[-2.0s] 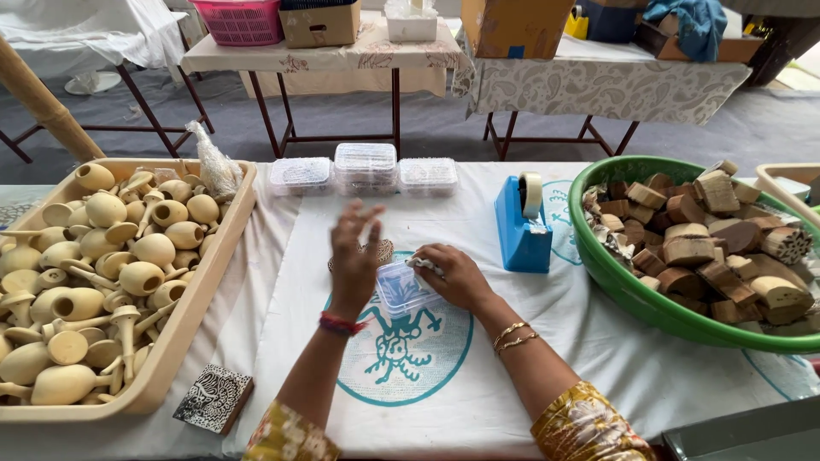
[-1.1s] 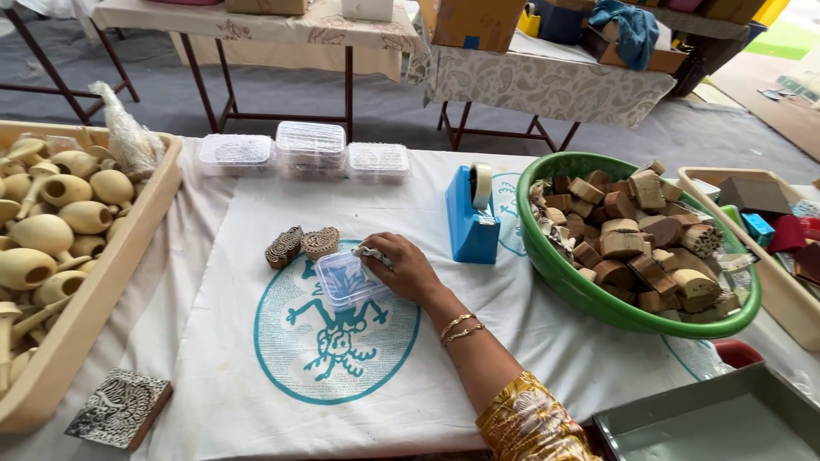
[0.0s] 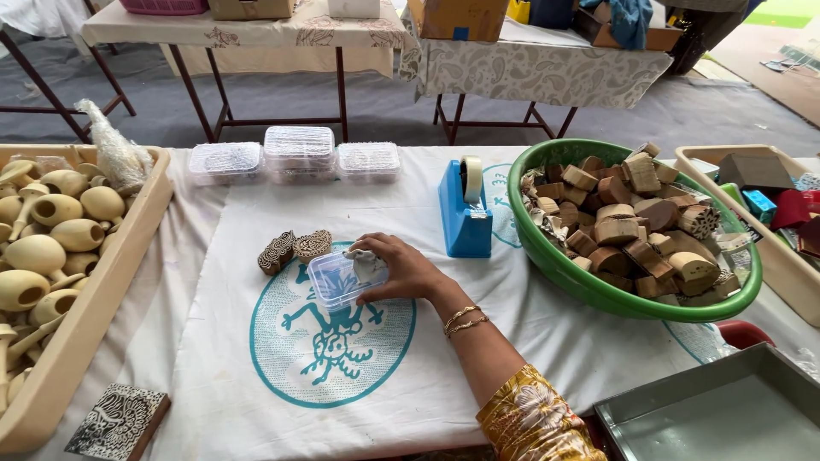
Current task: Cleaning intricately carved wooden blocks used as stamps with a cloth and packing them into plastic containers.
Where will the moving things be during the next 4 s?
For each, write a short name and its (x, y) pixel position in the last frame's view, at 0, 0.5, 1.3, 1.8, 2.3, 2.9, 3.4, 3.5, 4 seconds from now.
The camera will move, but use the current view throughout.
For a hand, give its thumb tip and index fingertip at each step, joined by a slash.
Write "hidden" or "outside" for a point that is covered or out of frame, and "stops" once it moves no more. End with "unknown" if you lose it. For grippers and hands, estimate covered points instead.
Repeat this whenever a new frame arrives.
clear plastic container with hinged lid: (345, 275) (383, 221) (372, 240) (364, 247) (368, 235) (361, 242) (374, 246) (368, 245) (364, 249)
small crumpled grey-white cloth: (365, 264) (409, 223) (398, 227) (375, 230) (349, 239) (366, 226) (403, 216) (393, 220) (379, 224)
right hand: (361, 309)/(350, 252) (385, 257)/(395, 213) (395, 225)/(393, 216) (370, 243)/(368, 225) (357, 252)/(357, 227) (373, 242)/(373, 219) (398, 224)/(400, 207) (391, 229)/(392, 212) (378, 237)/(374, 216)

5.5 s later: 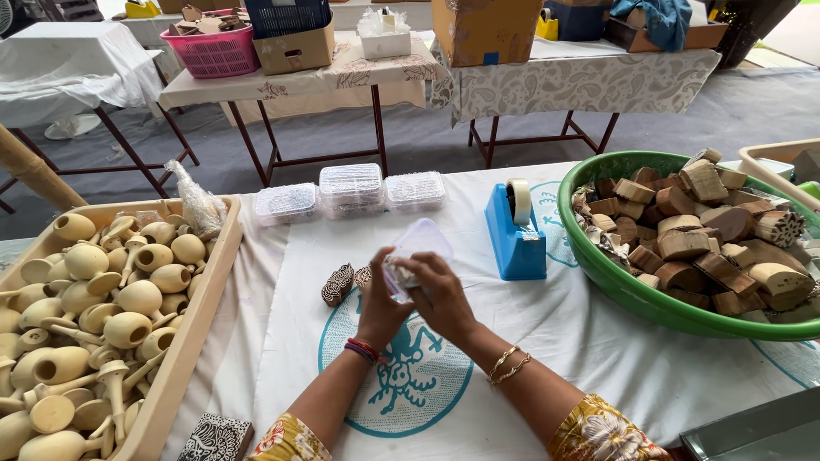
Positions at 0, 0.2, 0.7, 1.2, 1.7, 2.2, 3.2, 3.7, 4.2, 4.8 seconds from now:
clear plastic container with hinged lid: (413, 256) (417, 275) (401, 261) (415, 270) (409, 264) (416, 271) (433, 281) (407, 258) (427, 278) (436, 273)
small crumpled grey-white cloth: (401, 273) (426, 251) (423, 259) (412, 266) (437, 248) (413, 263) (461, 255) (412, 287) (456, 259) (471, 241)
left hand: (425, 291)/(390, 246) (437, 303)/(409, 251) (422, 287)/(383, 242) (438, 302)/(404, 249) (429, 295)/(395, 244) (436, 301)/(402, 247) (440, 313)/(418, 251) (417, 291)/(387, 243) (441, 310)/(410, 251) (445, 310)/(413, 270)
right hand: (406, 284)/(395, 262) (430, 259)/(422, 240) (422, 267)/(419, 246) (419, 272)/(410, 254) (439, 255)/(436, 234) (415, 273)/(406, 259) (444, 250)/(443, 243) (409, 288)/(411, 288) (447, 250)/(448, 249) (463, 237)/(459, 240)

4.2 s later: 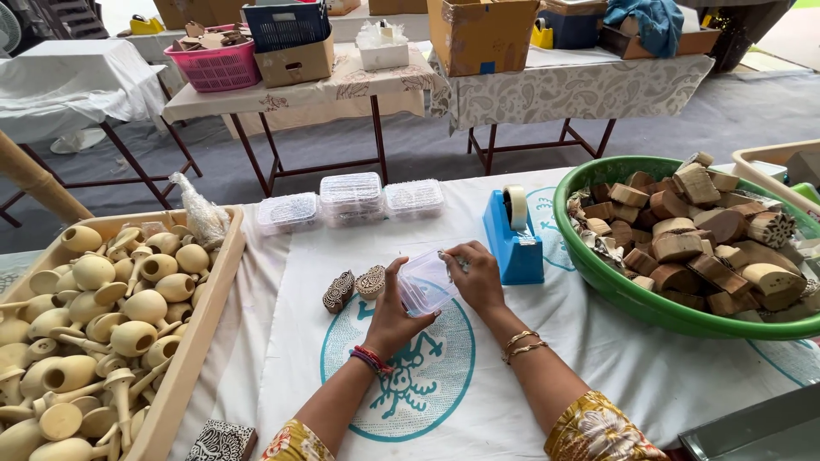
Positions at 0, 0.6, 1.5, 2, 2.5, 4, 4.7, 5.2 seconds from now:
clear plastic container with hinged lid: (424, 283) (433, 278) (409, 279) stops
small crumpled grey-white cloth: (452, 264) (467, 246) (445, 263) hidden hidden hidden hidden hidden
left hand: (438, 314)/(407, 257) (442, 314)/(410, 275) (419, 295)/(405, 270) stops
right hand: (443, 255)/(444, 254) (459, 242)/(456, 245) (430, 267)/(431, 257) (423, 277)/(418, 273) (408, 292)/(400, 285) (419, 281)/(416, 273) (408, 294)/(403, 283) (424, 279)/(419, 270)

